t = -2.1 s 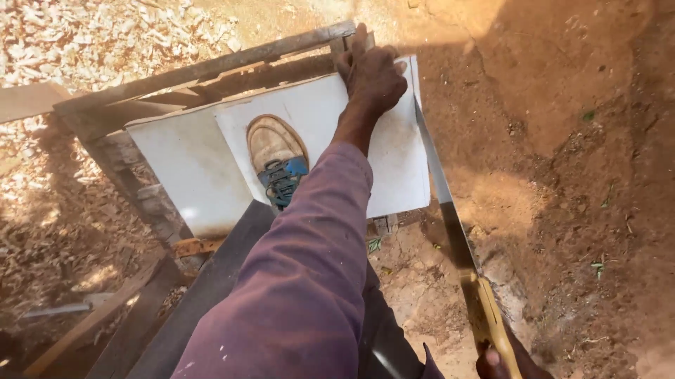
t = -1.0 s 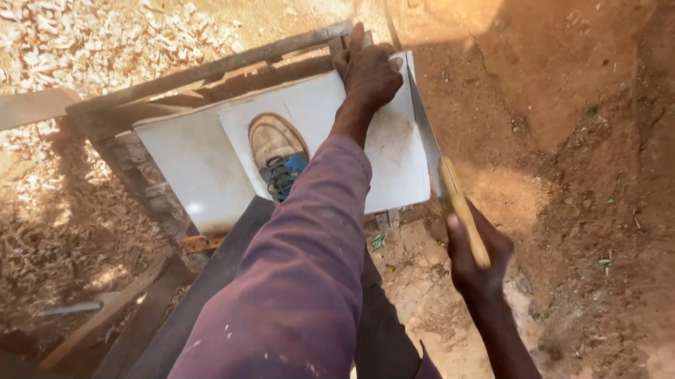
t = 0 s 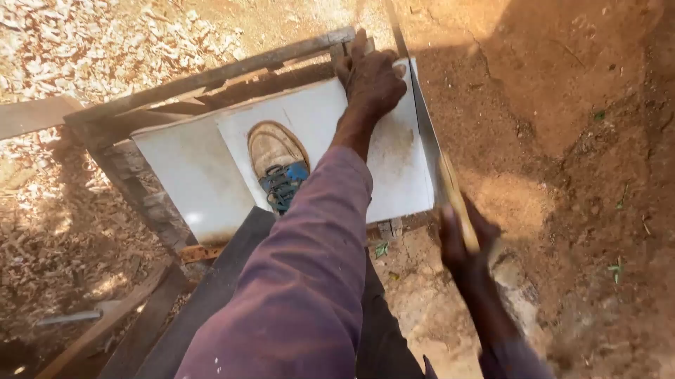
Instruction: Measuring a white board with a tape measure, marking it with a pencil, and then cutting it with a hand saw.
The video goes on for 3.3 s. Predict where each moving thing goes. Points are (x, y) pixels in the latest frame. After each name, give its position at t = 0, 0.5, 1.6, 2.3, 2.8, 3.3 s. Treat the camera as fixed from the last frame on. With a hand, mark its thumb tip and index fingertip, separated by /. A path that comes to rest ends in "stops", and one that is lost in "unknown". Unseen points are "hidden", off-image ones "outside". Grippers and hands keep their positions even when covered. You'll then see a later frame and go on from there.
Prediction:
hand saw with wooden handle: (443, 168) (467, 266) (439, 164) (452, 227) (429, 120) (430, 126)
right hand: (450, 204)/(442, 205) (497, 336)/(487, 323) (446, 202)/(441, 201) (467, 295)/(471, 265) (429, 141)/(429, 168) (432, 151)/(430, 174)

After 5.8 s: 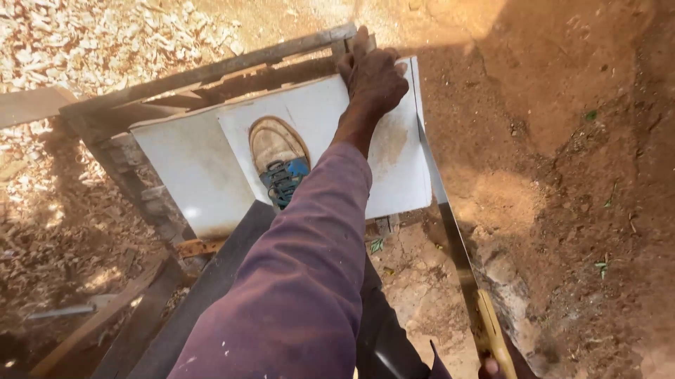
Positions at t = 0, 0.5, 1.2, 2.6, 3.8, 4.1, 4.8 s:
hand saw with wooden handle: hidden (451, 211) (450, 248) (460, 285) (447, 203) (447, 233) (423, 104)
left hand: (400, 74)/(403, 66) (397, 76)/(395, 65) (393, 78)/(393, 67) (392, 76)/(392, 69) (395, 72)/(394, 62) (396, 73)/(395, 77) (389, 69)/(391, 66)

